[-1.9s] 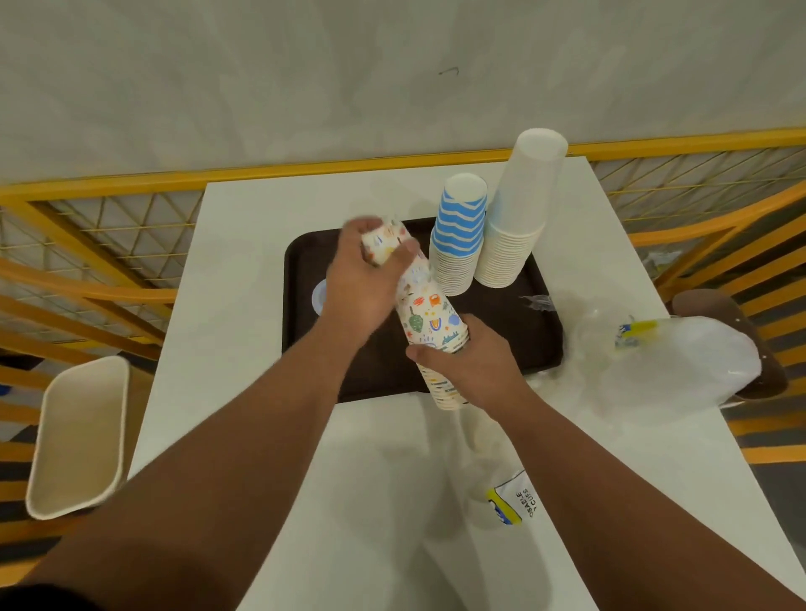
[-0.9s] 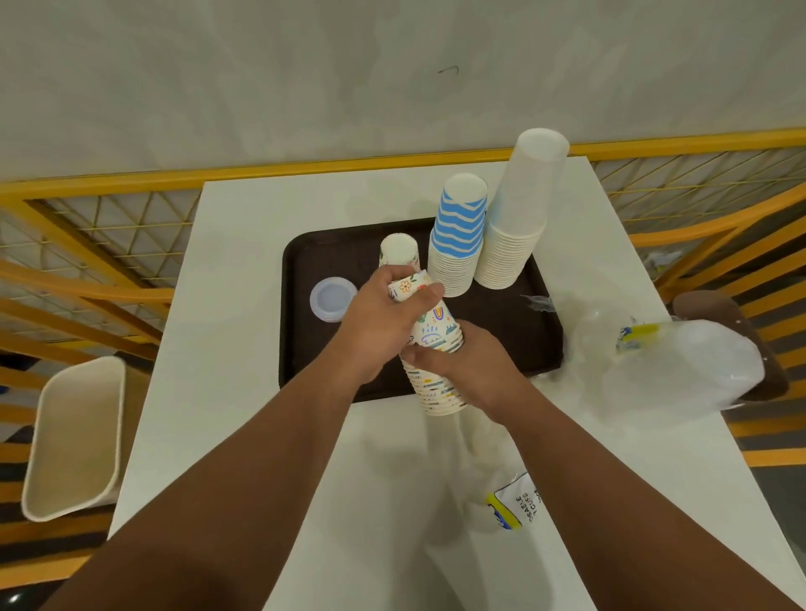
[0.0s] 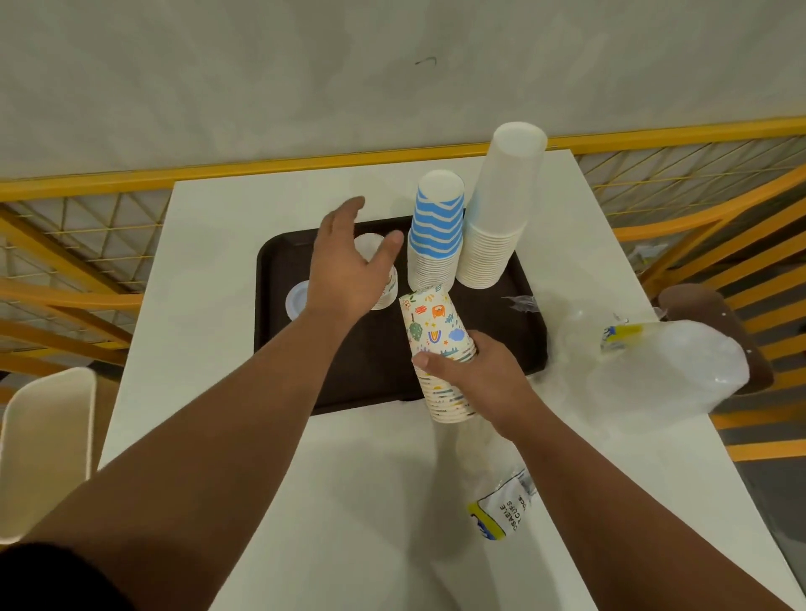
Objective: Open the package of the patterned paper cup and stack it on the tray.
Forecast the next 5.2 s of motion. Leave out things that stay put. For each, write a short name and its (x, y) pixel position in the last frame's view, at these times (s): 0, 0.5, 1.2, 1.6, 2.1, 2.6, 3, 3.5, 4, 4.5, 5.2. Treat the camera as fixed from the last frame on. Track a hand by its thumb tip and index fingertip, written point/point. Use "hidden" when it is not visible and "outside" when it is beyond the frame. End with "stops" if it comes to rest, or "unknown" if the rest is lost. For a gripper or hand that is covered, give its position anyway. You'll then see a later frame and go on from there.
stack of patterned paper cups: (440, 353) (415, 362) (442, 349) (424, 367) (429, 360) (439, 358) (420, 352) (424, 341) (445, 342) (430, 347) (444, 345)
patterned paper cup: hidden (396, 336) (378, 263) (367, 275) (367, 275) hidden hidden hidden hidden hidden hidden
patterned paper cup: hidden hidden hidden (412, 319) (359, 206) (374, 262) (368, 261) hidden hidden hidden hidden
patterned paper cup: hidden hidden hidden hidden hidden hidden (381, 316) (357, 270) (377, 259) (367, 255) hidden
patterned paper cup: hidden hidden hidden hidden hidden hidden hidden hidden hidden (394, 312) (375, 254)
left hand: (397, 234)/(363, 200) (409, 283)/(382, 283) (396, 264)/(373, 244) (425, 310)/(408, 280) (385, 213)/(350, 182) (388, 253)/(365, 232) (393, 295)/(372, 291) (369, 253)/(348, 250) (392, 263)/(371, 238) (402, 296)/(385, 281) (387, 257)/(368, 230)
right hand: (415, 356)/(436, 344) (374, 373)/(406, 346) (417, 361)/(449, 339) (390, 364)/(406, 345) (403, 379)/(433, 355) (414, 373)/(442, 352) (397, 351)/(421, 324) (407, 347)/(431, 312) (441, 351)/(459, 320) (411, 353)/(437, 318) (439, 353)/(462, 325)

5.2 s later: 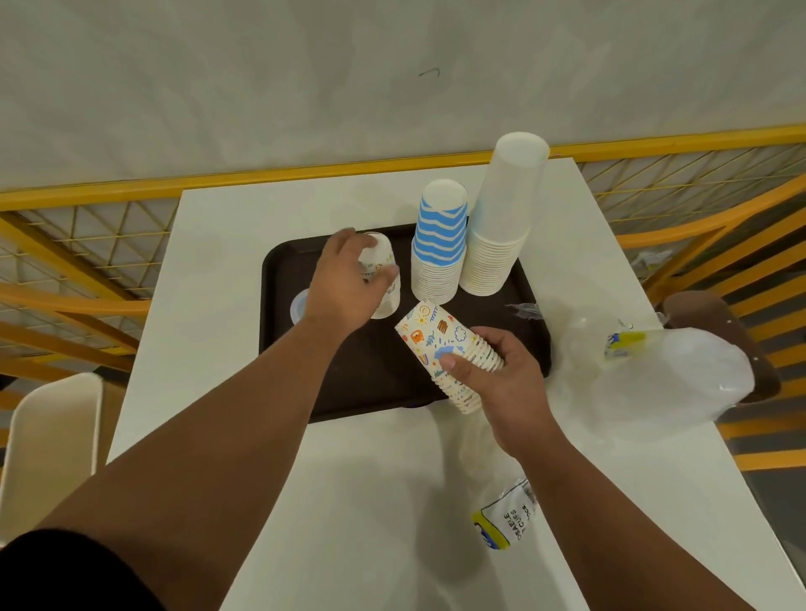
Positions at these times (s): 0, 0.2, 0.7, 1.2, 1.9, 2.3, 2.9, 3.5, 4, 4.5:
patterned paper cup: hidden hidden hidden hidden (364, 275) (375, 238) (373, 272) (373, 272) hidden hidden
patterned paper cup: hidden hidden hidden hidden hidden hidden (393, 314) (372, 202) (377, 253) (370, 254)
left hand: (390, 264)/(372, 238) (412, 272)/(396, 265) (384, 262)/(345, 237) (389, 276)/(369, 236) (381, 263)/(352, 246) (393, 247)/(366, 205) (400, 286)/(372, 279) (382, 209)/(356, 180) (387, 260)/(379, 231) (403, 288)/(384, 280)
right hand: (443, 360)/(466, 332) (436, 351)/(460, 323) (420, 358)/(458, 323) (443, 358)/(474, 328) (421, 354)/(452, 323) (447, 366)/(467, 330) (419, 354)/(450, 320) (448, 361)/(470, 333) (465, 354)/(472, 339) (438, 362)/(456, 331)

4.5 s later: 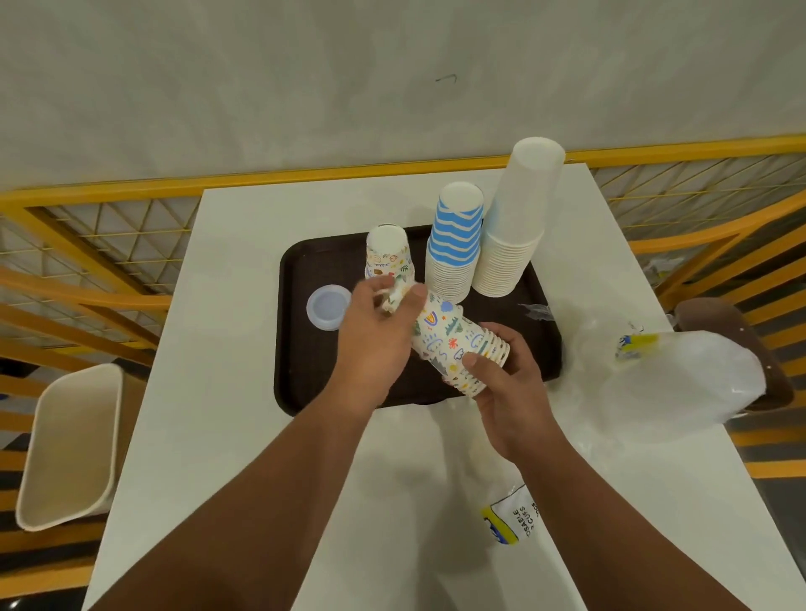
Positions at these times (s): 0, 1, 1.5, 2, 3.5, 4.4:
patterned paper cup: (423, 316) (394, 260) (394, 260) hidden hidden hidden
patterned paper cup: hidden (430, 335) (389, 190) (392, 249) hidden hidden
patterned paper cup: hidden hidden hidden hidden (437, 333) (394, 244)
left hand: (420, 286)/(401, 278) (442, 323)/(413, 302) (408, 207)/(377, 163) (404, 252)/(384, 217) (437, 314)/(417, 295) (408, 253)/(390, 221)
right hand: (454, 357)/(469, 329) (459, 360)/(467, 335) (466, 366)/(473, 343) (477, 365)/(484, 340) (456, 358)/(469, 331) (477, 369)/(488, 341)

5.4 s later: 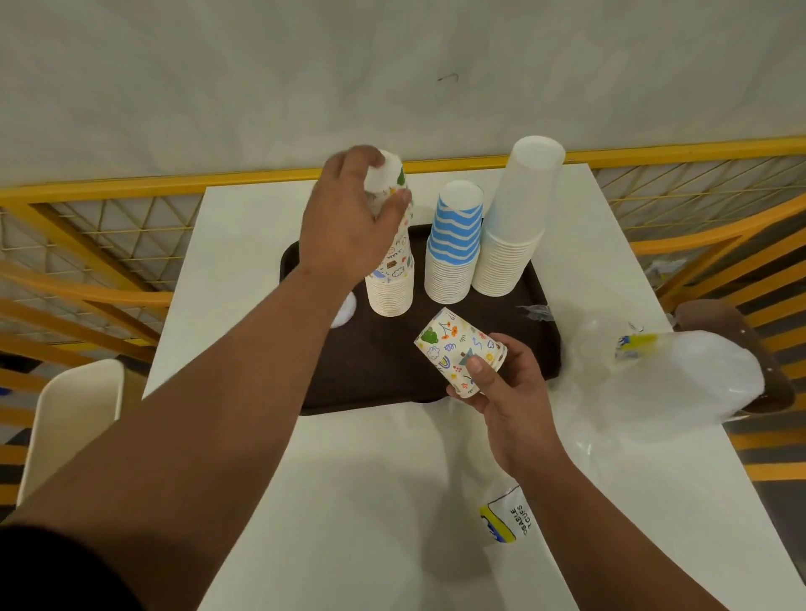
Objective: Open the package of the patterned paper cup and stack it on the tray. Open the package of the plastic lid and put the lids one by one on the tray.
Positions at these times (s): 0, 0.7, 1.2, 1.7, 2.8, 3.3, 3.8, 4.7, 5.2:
stack of patterned paper cups: (460, 350) (446, 349) (444, 340) (462, 344) (391, 240) stops
stack of translucent plastic lids: (683, 380) (683, 380) (683, 380) (683, 380) (683, 380) (683, 380) (683, 380) (691, 433) (652, 422)
clear plastic lid bag: (664, 372) (664, 372) (664, 372) (664, 372) (664, 372) (664, 372) (664, 372) (699, 422) (659, 415)
patterned paper cup: (387, 186) (384, 252) (384, 252) hidden hidden hidden hidden hidden hidden
patterned paper cup: hidden (420, 337) (366, 202) (390, 239) hidden hidden hidden hidden hidden
left hand: (401, 189)/(376, 161) (426, 325)/(415, 308) (379, 204)/(342, 170) (403, 242)/(378, 209) (402, 246)/(383, 213) (410, 255)/(386, 213) (595, 398)/(583, 400) (761, 426)/(680, 391) (700, 403)/(648, 376)
right hand: (467, 365)/(480, 338) (445, 357)/(463, 329) (456, 357)/(472, 328) (477, 362)/(489, 335) (430, 368)/(448, 324) (444, 361)/(448, 358) (764, 494)/(713, 500) (679, 422)/(654, 419) (668, 401)/(644, 407)

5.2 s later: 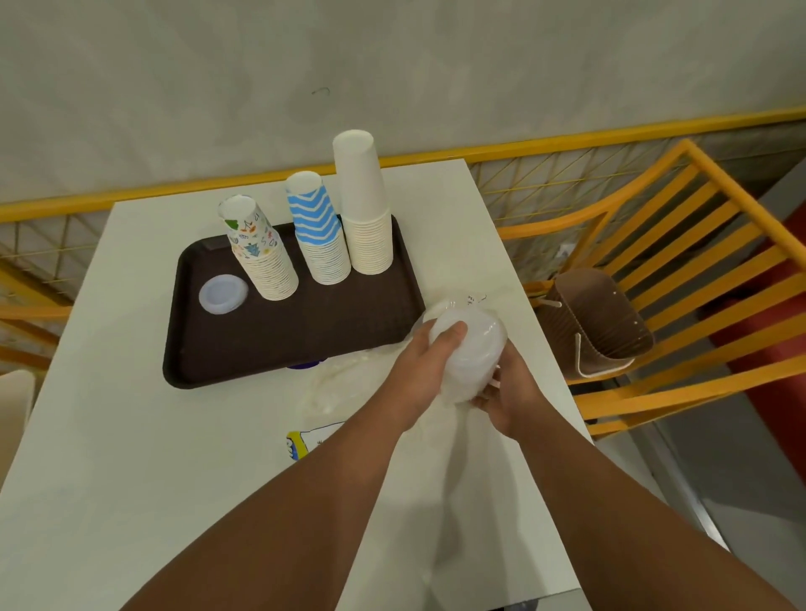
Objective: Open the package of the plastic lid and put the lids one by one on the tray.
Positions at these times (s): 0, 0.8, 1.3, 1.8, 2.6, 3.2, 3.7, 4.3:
stack of translucent plastic lids: (466, 352) (482, 360) (530, 360) (558, 334) (498, 291) (370, 289) (340, 378) (413, 449)
clear plastic lid bag: (463, 343) (469, 349) (517, 351) (545, 325) (482, 285) (363, 288) (332, 381) (407, 455)
empty clear cup wrapper with label: (330, 416) (324, 422) (303, 403) (301, 405) (280, 438) stops
left hand: (466, 321)/(456, 313) (422, 395)/(416, 359) (380, 394)/(389, 368) (392, 411)/(398, 371) (377, 397)/(368, 343) (378, 352)/(332, 217) (363, 478)/(343, 398) (447, 536)/(400, 441)
right hand: (488, 337)/(472, 345) (474, 331)/(454, 326) (532, 327)/(486, 333) (550, 305)/(503, 303) (480, 265)/(440, 271) (371, 262)/(340, 263) (373, 375)/(334, 396) (453, 442)/(440, 466)

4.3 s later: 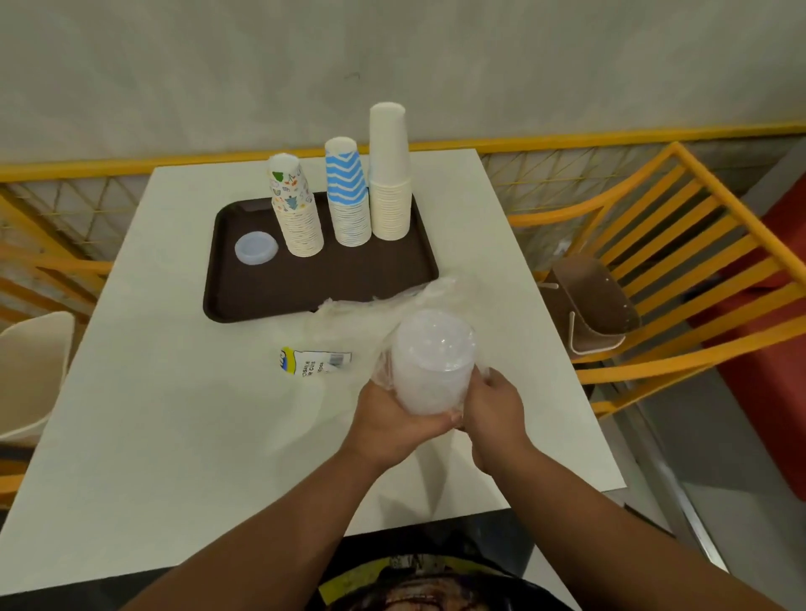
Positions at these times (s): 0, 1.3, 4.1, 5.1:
stack of translucent plastic lids: (432, 360) (434, 382) (459, 332) (442, 331)
clear plastic lid bag: (428, 360) (438, 397) (466, 291) (380, 429)
left hand: (461, 418)/(421, 354) (445, 426)/(423, 363) (405, 237)/(412, 229) (430, 315)/(415, 277)
right hand: (465, 358)/(452, 381) (460, 431)/(437, 411) (449, 324)/(436, 324) (455, 324)/(425, 330)

